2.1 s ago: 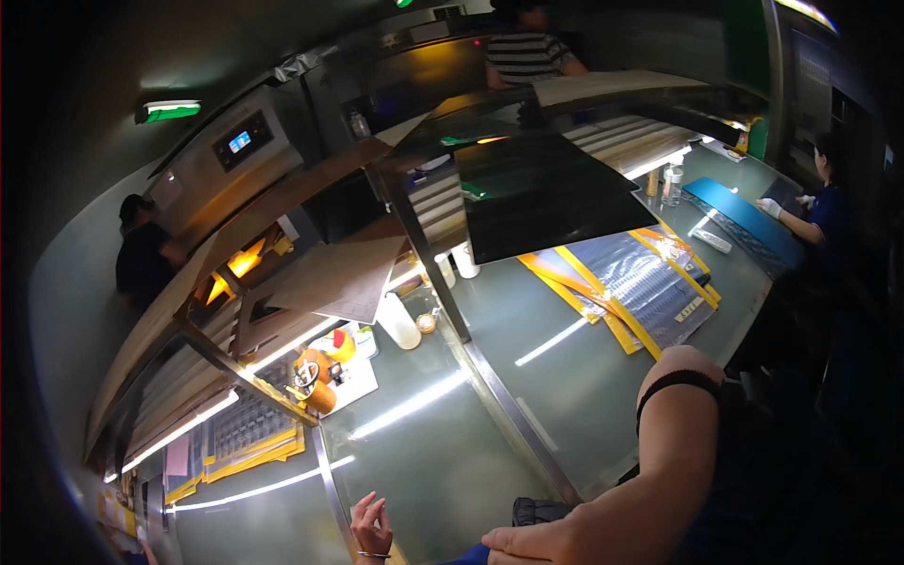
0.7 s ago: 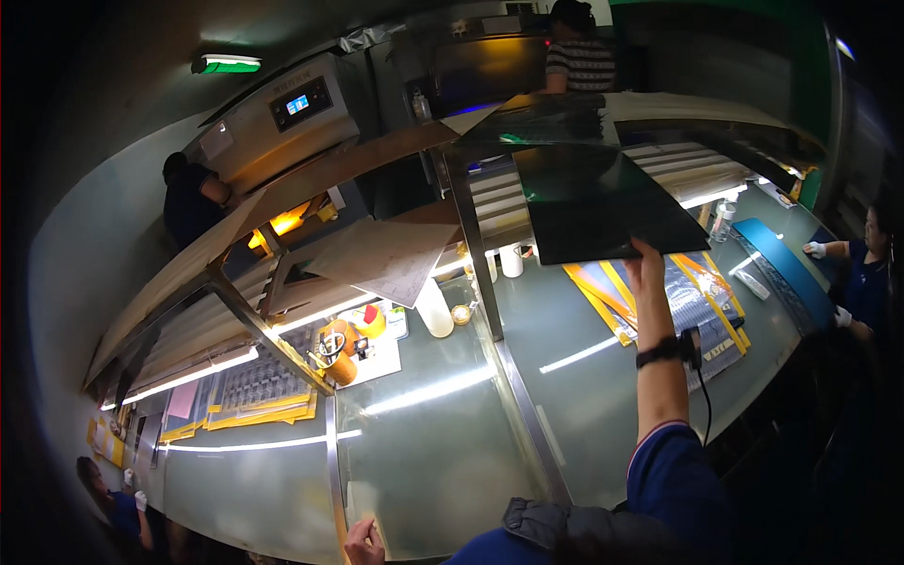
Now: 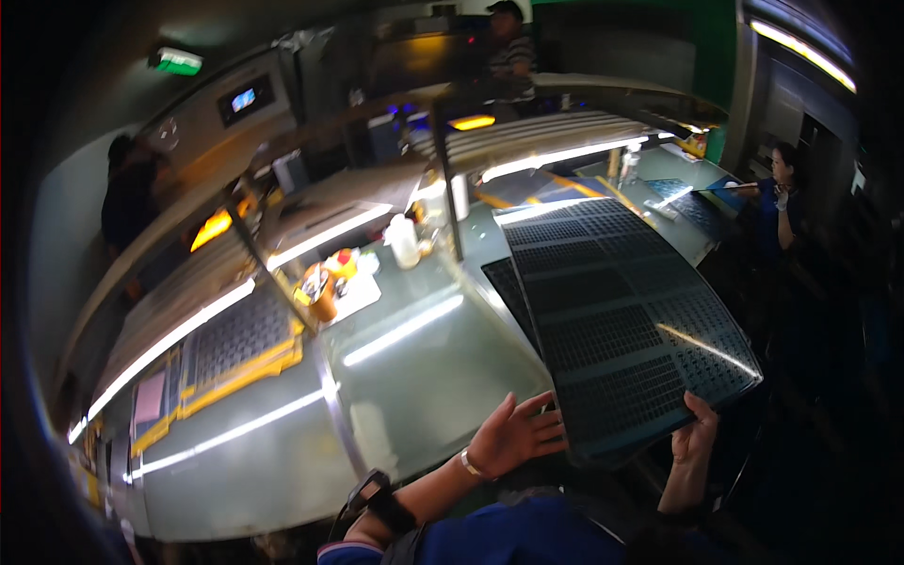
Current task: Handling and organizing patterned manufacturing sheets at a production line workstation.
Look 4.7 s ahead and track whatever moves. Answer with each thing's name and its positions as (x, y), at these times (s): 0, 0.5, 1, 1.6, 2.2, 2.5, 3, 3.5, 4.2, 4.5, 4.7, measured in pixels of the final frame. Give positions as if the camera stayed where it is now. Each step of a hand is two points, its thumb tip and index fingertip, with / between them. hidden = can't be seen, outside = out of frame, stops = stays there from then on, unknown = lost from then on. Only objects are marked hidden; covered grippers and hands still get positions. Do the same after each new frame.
transparent film with black grid and circle patterns: (621, 325) (408, 463) (319, 497) (242, 489) (254, 456) (301, 419) stops
plain blue plate: hidden hidden hidden hidden hidden hidden hidden (745, 419) (749, 416) (763, 389) (792, 403)
blue sheets with black circle pattern: (506, 290) (310, 480) (252, 517) (189, 492) (305, 502) hidden hidden hidden hidden hidden hidden
left hand: (517, 397)/(558, 395) (431, 515)/(428, 499) outside/(343, 557) (267, 553)/(258, 531) (321, 530)/(305, 519) (396, 467)/(384, 445) (443, 409)/(421, 396) (446, 416)/(415, 405) (474, 415)/(447, 395) (459, 425)/(433, 404) (458, 430)/(426, 414)
right hand: (690, 397)/(690, 377) (521, 519)/(509, 509) (480, 492)/(480, 494) (363, 509)/(363, 492) (496, 497)/(511, 505) (656, 519)/(658, 515) (734, 432)/(743, 431) (727, 435)/(730, 434) (730, 425)/(730, 428) (756, 414)/(755, 414) (831, 383)/(829, 383)

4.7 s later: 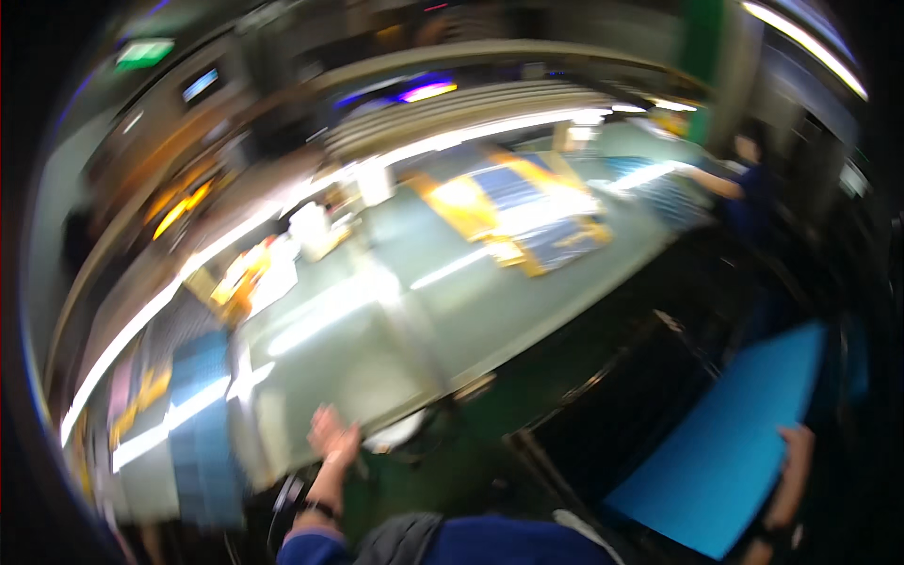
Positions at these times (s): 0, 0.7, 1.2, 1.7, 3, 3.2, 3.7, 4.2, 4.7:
transparent film with black grid and circle patterns: (205, 424) (205, 424) (175, 442) (198, 446) (210, 450) (219, 453) (210, 450) stops
plain blue plate: (734, 441) (388, 329) (336, 390) (341, 390) (341, 392) (347, 380) (338, 211) (261, 382) (285, 377)
left hand: (357, 426)/(328, 408) (279, 528)/(291, 534) (257, 532)/(261, 534) (274, 540)/(275, 534) (261, 536)/(256, 535) (260, 547)/(253, 549) (246, 418)/(236, 382) (292, 460)/(291, 453) (280, 450)/(280, 448)
right hand: (786, 429)/(784, 427) (482, 388)/(477, 375) (385, 436)/(387, 437) (430, 423)/(430, 427) (431, 417)/(433, 412) (444, 382)/(454, 373) (432, 154)/(456, 114) (311, 311)/(295, 279) (399, 408)/(404, 378)

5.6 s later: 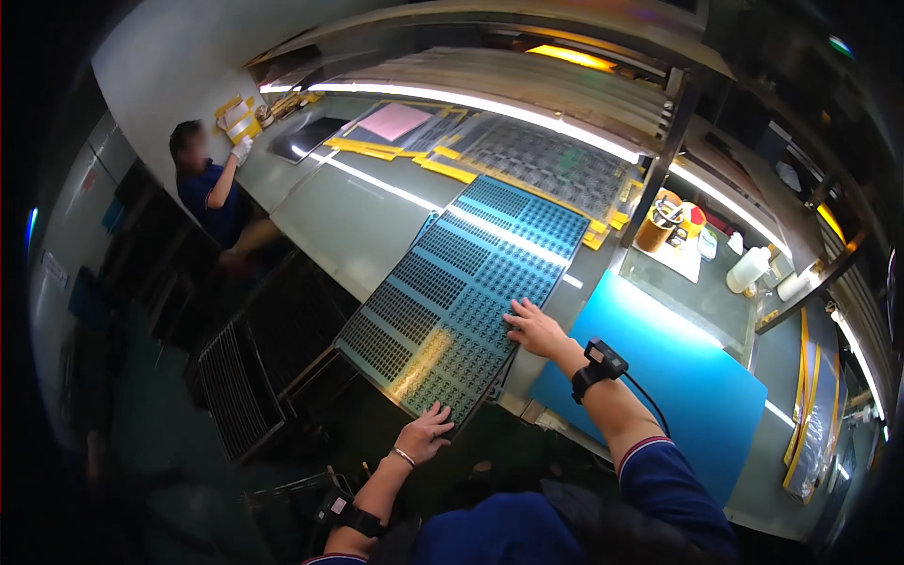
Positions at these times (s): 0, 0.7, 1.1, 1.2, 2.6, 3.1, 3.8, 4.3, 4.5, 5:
transparent film with black grid and circle patterns: (463, 297) (461, 300) (456, 275) (441, 270) (504, 390) (660, 399) (656, 398) (661, 395) (662, 397) (666, 406)
left hand: (448, 445)/(451, 423) (451, 432)/(456, 422) (493, 421)/(505, 406) (502, 377)/(501, 351) (338, 393)/(340, 387) (541, 387)/(562, 352) (525, 388)/(565, 365) (530, 384)/(567, 362) (523, 383)/(564, 358) (511, 386)/(549, 362)
right hand: (509, 336)/(505, 319) (520, 368)/(507, 333) (507, 336)/(498, 329) (494, 304)/(489, 306) (603, 489)/(600, 484) (742, 492)/(742, 488) (738, 500)/(740, 496) (741, 500)/(743, 495) (739, 498)/(744, 486) (758, 407)/(762, 397)

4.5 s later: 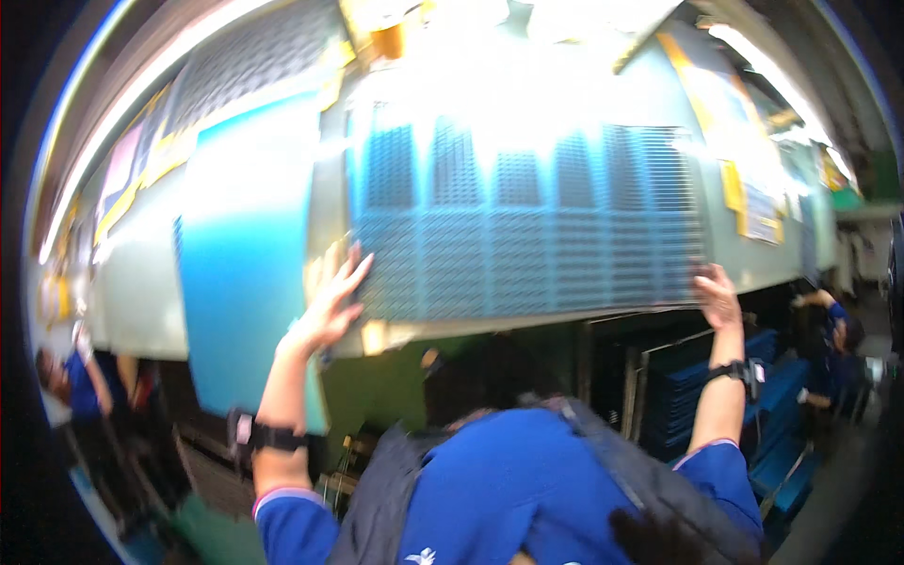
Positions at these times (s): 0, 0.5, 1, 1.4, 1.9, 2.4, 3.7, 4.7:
left hand: (356, 311)/(371, 256) (346, 325)/(361, 270) (346, 328)/(360, 273) (348, 328)/(362, 271) (357, 323)/(359, 286) (382, 154)/(358, 131) (375, 153)/(340, 133) (375, 295)/(356, 280)
right hand: (703, 280)/(701, 263) (666, 160)/(665, 147) (661, 154)/(663, 142) (662, 157)/(663, 147) (658, 157)/(668, 145) (656, 159)/(667, 146) (611, 203)/(619, 169) (670, 268)/(686, 255)

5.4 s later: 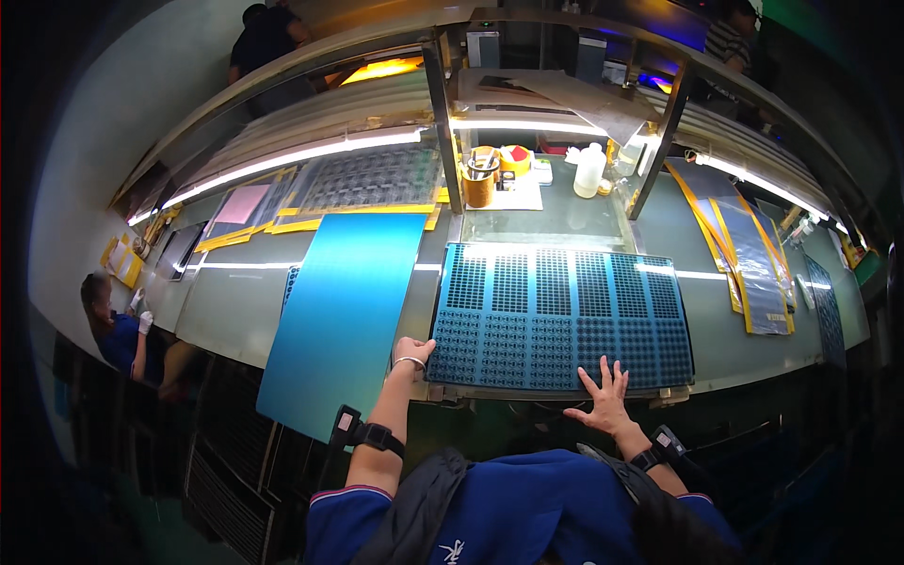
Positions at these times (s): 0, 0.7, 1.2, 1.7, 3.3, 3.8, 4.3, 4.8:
plain blue plate: (339, 322) (339, 322) (354, 319) (252, 318) (602, 383) hidden (777, 544) (765, 539)
plain blue plate: (562, 318) (552, 290) (543, 320) (559, 304) stops
transparent film with black grid and circle patterns: hidden hidden hidden (241, 324) (387, 385) (468, 383) (472, 389) (492, 385)
left hand: (430, 343)/(424, 348) (443, 386)/(432, 374) (366, 455)/(360, 424) (173, 458)/(172, 455) (323, 381)/(319, 393) (434, 384)/(425, 388) (438, 375)/(433, 375) (444, 374)/(443, 370)
right hand: (566, 413)/(582, 371) (605, 216)/(612, 193) (541, 389)/(560, 355) (465, 385)/(470, 364) (664, 430)/(660, 405) unknown

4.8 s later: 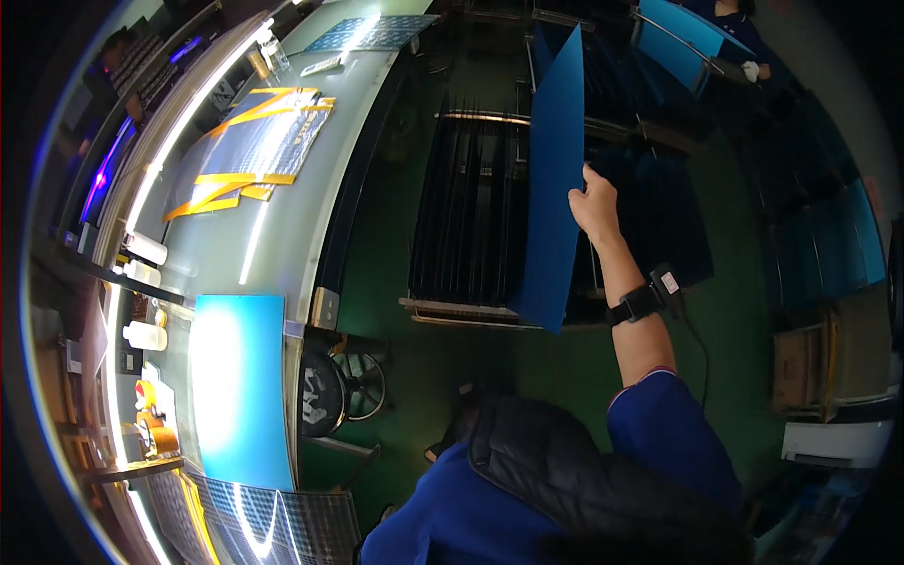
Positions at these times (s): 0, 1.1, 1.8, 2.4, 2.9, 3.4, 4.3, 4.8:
plain blue plate: (554, 184) (545, 217) hidden hidden hidden hidden hidden hidden
transparent film with black grid and circle patterns: (271, 525) (241, 535) (293, 487) (295, 486) (258, 438) (262, 439) (249, 421) (246, 421)
left hand: (257, 564)/(257, 562) outside outside outside (311, 541)/(289, 529) (319, 545)/(292, 529) (326, 547)/(302, 533) (328, 551)/(302, 537)
right hand: (579, 191)/(582, 163) (526, 152)/(552, 130) (334, 330)/(330, 372) (304, 347)/(301, 337) (280, 260)/(276, 253) (284, 259)/(281, 250) (225, 289)/(217, 277) (216, 299)/(210, 292)

